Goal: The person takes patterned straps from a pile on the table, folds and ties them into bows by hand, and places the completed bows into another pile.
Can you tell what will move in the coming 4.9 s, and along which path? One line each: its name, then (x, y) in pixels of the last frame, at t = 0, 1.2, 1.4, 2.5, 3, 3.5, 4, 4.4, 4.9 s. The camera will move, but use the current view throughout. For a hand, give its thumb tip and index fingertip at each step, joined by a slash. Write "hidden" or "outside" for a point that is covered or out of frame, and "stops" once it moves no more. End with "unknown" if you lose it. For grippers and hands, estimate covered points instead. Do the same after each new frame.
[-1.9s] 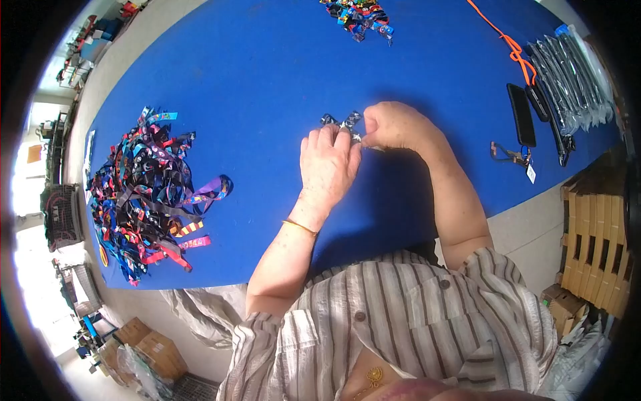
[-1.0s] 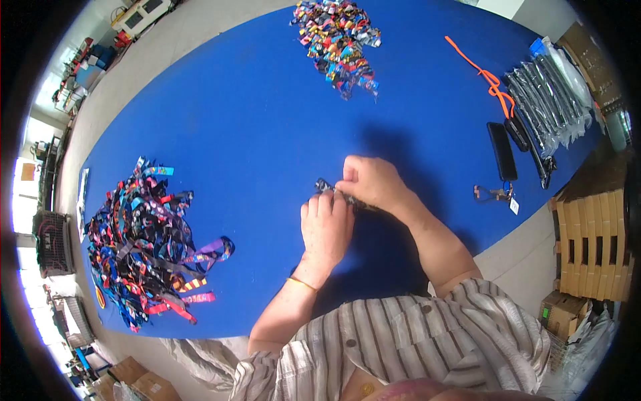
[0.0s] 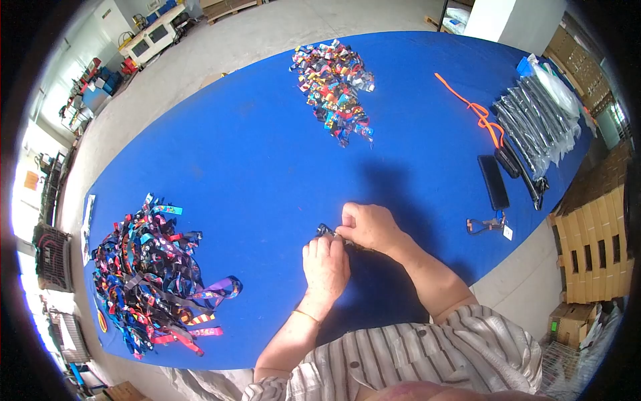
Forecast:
black and white patterned strap bow: (335, 236) (335, 235) (335, 235) (334, 235) (358, 201) (399, 163) (376, 103) (364, 82) (360, 81)
right hand: (341, 231)/(350, 224) (341, 232)/(350, 225) (341, 231)/(351, 225) (344, 231)/(348, 229) (369, 199)/(374, 197) (414, 160)/(416, 160) (384, 99)/(385, 97) (367, 82)/(367, 80) (363, 80)/(363, 78)

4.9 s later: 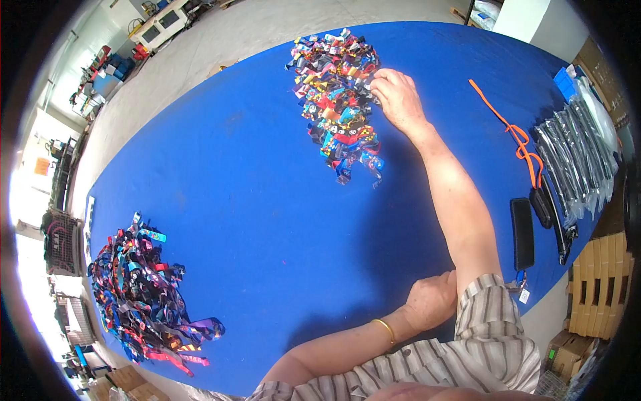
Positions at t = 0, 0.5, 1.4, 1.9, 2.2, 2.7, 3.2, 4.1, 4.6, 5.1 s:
left hand: (456, 290)/(453, 282) (454, 292)/(451, 283) (453, 292)/(452, 284) (452, 293)/(451, 285) (452, 292)/(451, 286) (453, 292)/(452, 286) (452, 294)/(452, 286) (456, 292)/(452, 287) (448, 347)/(451, 337) unknown
right hand: (376, 89)/(376, 86) (377, 89)/(378, 84) (373, 107)/(368, 98) (378, 110)/(369, 102) (380, 105)/(376, 99) (373, 109)/(379, 103) (410, 79)/(412, 89) (423, 106)/(418, 110) (414, 176)/(415, 169) (413, 191)/(412, 186)

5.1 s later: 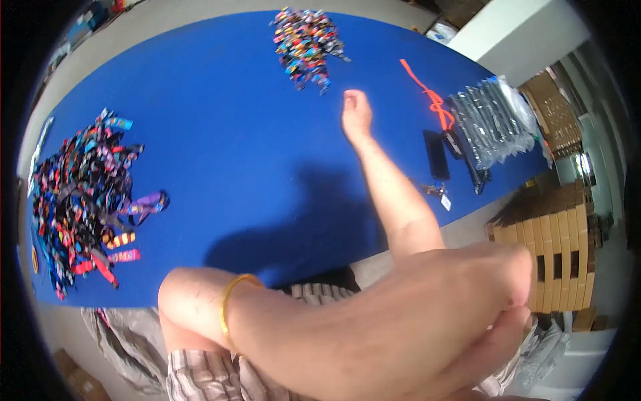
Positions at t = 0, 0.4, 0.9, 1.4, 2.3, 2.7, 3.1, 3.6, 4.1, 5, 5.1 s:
purple multicolor patterned strap: (148, 204) (148, 204) (148, 204) (148, 204) (148, 204) (148, 204) (148, 204) (150, 201) (186, 192) (223, 174) (223, 174)
left hand: (512, 326)/(508, 327) (456, 338)/(462, 338) (227, 276)/(222, 297) outside (83, 232)/(93, 200) (120, 209)/(121, 210) (144, 212)/(140, 208) (160, 207)/(153, 201) (225, 180)/(223, 173) (279, 151)/(280, 150) (278, 151)/(278, 149)
right hand: (349, 97)/(349, 94) (347, 96)/(348, 95) (348, 99)/(348, 94) (348, 103)/(347, 95) (346, 98)/(346, 94) (348, 100)/(346, 93) (348, 101)/(347, 94) (349, 103)/(347, 94) (349, 103)/(347, 95) (290, 151)/(281, 141) (288, 152)/(283, 144)

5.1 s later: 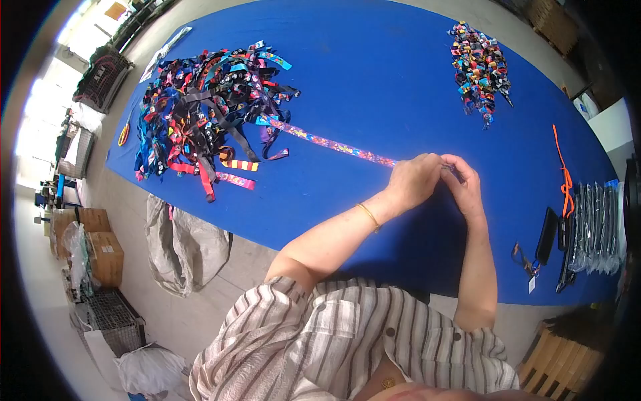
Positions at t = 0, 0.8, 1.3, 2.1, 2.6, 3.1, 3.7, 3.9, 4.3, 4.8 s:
purple multicolor patterned strap: (373, 157) (402, 143) (405, 137) (409, 135) (427, 144) (444, 148) (484, 130) (497, 125) (458, 130) (423, 159)
left hand: (437, 167)/(437, 165) (419, 144)/(417, 141) (399, 131)/(396, 130) (353, 119)/(347, 112) (418, 144)/(420, 139) (440, 145)/(435, 145) (505, 151)/(498, 159) (512, 127)/(515, 151) (434, 94)/(441, 98) (361, 131)/(368, 130)
right hand: (443, 172)/(441, 161) (509, 160)/(506, 160) (530, 172)/(528, 172) (531, 173)/(535, 177) (538, 178)/(541, 177) (475, 171)/(482, 154) (483, 168)/(479, 152) (499, 175)/(484, 160) (511, 175)/(505, 167) (505, 185)/(505, 178)

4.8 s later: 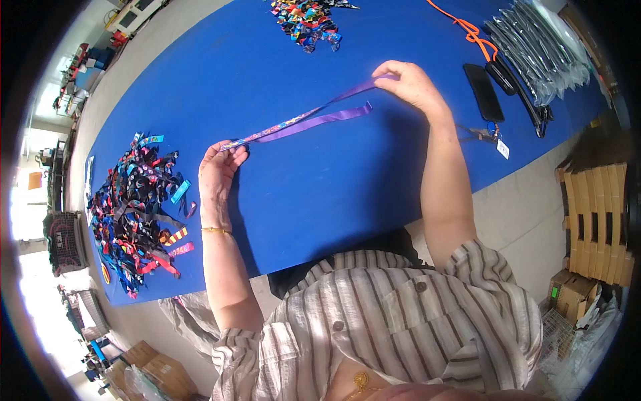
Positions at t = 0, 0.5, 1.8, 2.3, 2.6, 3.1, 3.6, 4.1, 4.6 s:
left hand: (223, 147)/(228, 142) (218, 152)/(220, 149) (220, 165)/(218, 160) (223, 171)/(222, 174) (227, 169)/(225, 170) (227, 168)/(226, 168) (231, 167)/(227, 169) (229, 167)/(227, 169) (222, 168)/(224, 171)
right hand: (379, 81)/(377, 75) (361, 109)/(362, 101) (378, 83)/(380, 80) (384, 83)/(386, 81) (385, 83)/(387, 81) (399, 81)/(397, 80) (388, 77)/(387, 75) (384, 88)/(389, 85) (384, 87)/(384, 80)

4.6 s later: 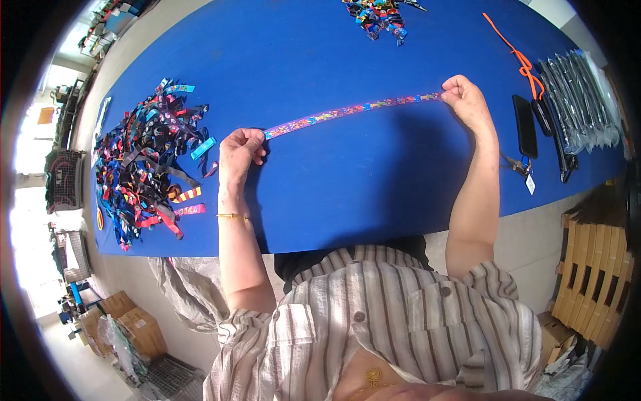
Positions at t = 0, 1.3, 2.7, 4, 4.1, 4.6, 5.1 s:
purple multicolor patterned strap: (350, 109) (355, 112) (332, 122) (316, 116) (320, 119) (319, 116) (311, 118)
left hand: (260, 133)/(261, 136) (258, 134)/(258, 137) (254, 140)/(245, 135) (292, 114)/(294, 114) (295, 111)/(303, 114) (310, 103)/(315, 103) (299, 98)/(304, 100)
right hand: (442, 96)/(443, 88) (438, 99)/(441, 93) (437, 104)/(439, 100) (313, 110)/(312, 124) (313, 105)/(308, 119) (309, 93)/(309, 97) (324, 122)/(312, 114)

